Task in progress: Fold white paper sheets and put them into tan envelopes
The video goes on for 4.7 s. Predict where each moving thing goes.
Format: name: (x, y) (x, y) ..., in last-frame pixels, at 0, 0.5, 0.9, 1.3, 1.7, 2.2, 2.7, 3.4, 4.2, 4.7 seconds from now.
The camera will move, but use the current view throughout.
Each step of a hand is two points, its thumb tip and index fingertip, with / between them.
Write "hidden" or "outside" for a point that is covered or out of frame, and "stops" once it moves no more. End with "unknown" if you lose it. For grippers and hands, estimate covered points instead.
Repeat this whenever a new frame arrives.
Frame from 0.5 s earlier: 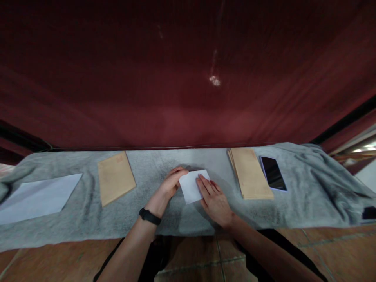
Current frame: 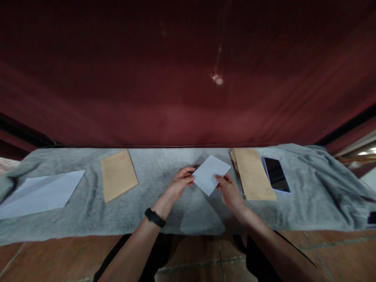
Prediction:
folded white paper: (210, 175) (202, 182) (203, 183) (198, 181) (191, 187) (205, 172) stops
tan envelope: (119, 175) (119, 175) (119, 175) (119, 175) (119, 175) (118, 176) (152, 173) (178, 180) (185, 183) (185, 184)
left hand: (197, 178)/(196, 171) (186, 175)/(191, 170) (211, 194)/(210, 180) (203, 192)/(202, 178) (189, 189)/(186, 176) (129, 191)/(133, 188) (175, 180)/(176, 182) (188, 196)/(187, 164) (195, 200)/(197, 169) (198, 200)/(199, 171)
right hand: (216, 176)/(215, 173) (216, 185)/(219, 192) (221, 183)/(224, 187) (202, 188)/(200, 176) (204, 188)/(205, 175) (203, 188)/(204, 175) (193, 194)/(192, 176) (199, 184)/(195, 185) (209, 182)/(209, 178) (211, 173)/(208, 174)

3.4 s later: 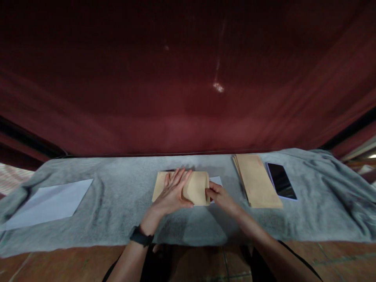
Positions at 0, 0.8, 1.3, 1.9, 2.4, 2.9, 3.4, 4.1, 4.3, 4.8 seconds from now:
folded white paper: (215, 183) (215, 183) (215, 183) (215, 183) (215, 183) (215, 183) (208, 193) (207, 192) (216, 176) (213, 176)
tan envelope: (182, 188) (189, 191) (189, 192) (196, 198) (203, 194) (196, 197) (174, 187) stops
left hand: (192, 205)/(191, 171) (199, 208)/(200, 177) (202, 208)/(203, 178) (203, 221)/(207, 185) (193, 209)/(194, 178) (199, 212)/(207, 186) (175, 202)/(176, 173) (174, 205)/(176, 175) (174, 205)/(176, 175) (177, 201)/(177, 173)
right hand: (203, 192)/(199, 192) (213, 189)/(213, 185) (214, 180)/(212, 181) (209, 190)/(202, 194) (219, 184)/(213, 189) (212, 187)/(206, 190) (216, 187)/(221, 186) (217, 187)/(217, 186) (228, 174)/(230, 177) (225, 175)/(226, 179)

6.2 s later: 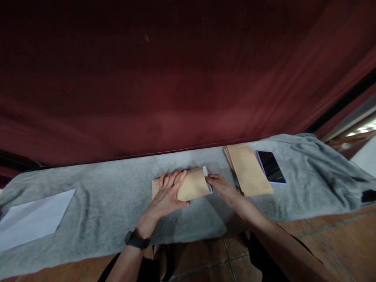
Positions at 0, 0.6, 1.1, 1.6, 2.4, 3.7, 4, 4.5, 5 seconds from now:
tan envelope: (182, 186) (181, 185) (184, 185) (192, 165) hidden (194, 179) stops
left hand: (187, 202)/(185, 172) (186, 199)/(187, 172) (187, 199)/(189, 173) (182, 179)/(168, 161) unknown
right hand: (201, 178)/(201, 183) (205, 179)/(206, 173) (205, 182)/(204, 183) (210, 175)/(206, 172) (212, 184)/(209, 180) (201, 193)/(199, 200) (202, 192)/(202, 199) (203, 205)/(202, 203) (200, 210)/(194, 201)

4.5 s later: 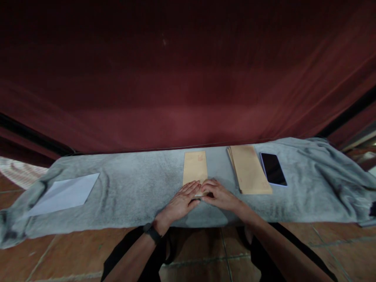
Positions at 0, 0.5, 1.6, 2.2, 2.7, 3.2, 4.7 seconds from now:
left hand: (199, 201)/(203, 187) (192, 193)/(199, 184) (207, 218)/(202, 193) (205, 217)/(200, 195) (205, 217)/(202, 196) (205, 217)/(201, 196) (200, 211)/(198, 193)
right hand: (202, 197)/(201, 196) (200, 201)/(194, 193) (200, 207)/(200, 190) (198, 199)/(198, 184) (196, 168)/(198, 159) (195, 174)/(199, 163) (198, 189)/(198, 178)

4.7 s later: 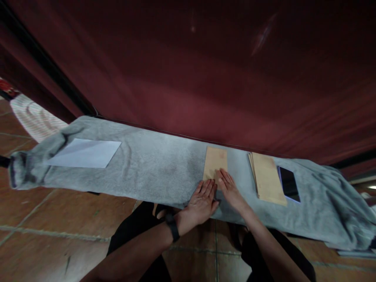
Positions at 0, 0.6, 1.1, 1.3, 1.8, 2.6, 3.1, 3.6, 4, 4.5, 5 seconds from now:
tan envelope: (216, 167) (217, 166) (238, 167) (233, 171) (228, 171) (227, 173) (228, 173) (229, 175) (232, 173) stops
left hand: (218, 203)/(216, 186) (206, 182)/(205, 167) (224, 181)/(221, 171) (226, 189)/(221, 174) (217, 189)/(221, 186) (236, 219)/(239, 200) (235, 223)/(236, 203) (234, 227)/(236, 209) (228, 202)/(233, 196) (218, 192)/(219, 189) (226, 183)/(219, 183)
right hand: (218, 182)/(216, 173) (215, 194)/(217, 183) (241, 183)/(233, 184) (233, 189)/(226, 191) (227, 183)/(222, 175) (217, 168)/(213, 160) (220, 187)/(212, 181) (231, 198)/(217, 193) (238, 197)/(225, 189) (239, 201)/(235, 191) (237, 191)/(235, 191)

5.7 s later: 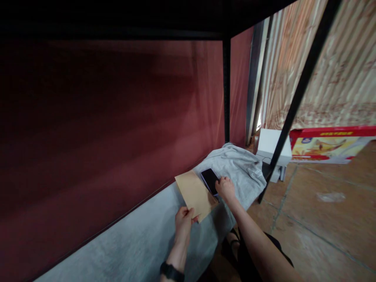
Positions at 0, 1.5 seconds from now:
smartphone in purple case: (211, 182) (164, 224)
left hand: (196, 206)/(192, 211) (155, 225)/(166, 216)
right hand: (218, 181)/(219, 181) (172, 216)/(172, 218)

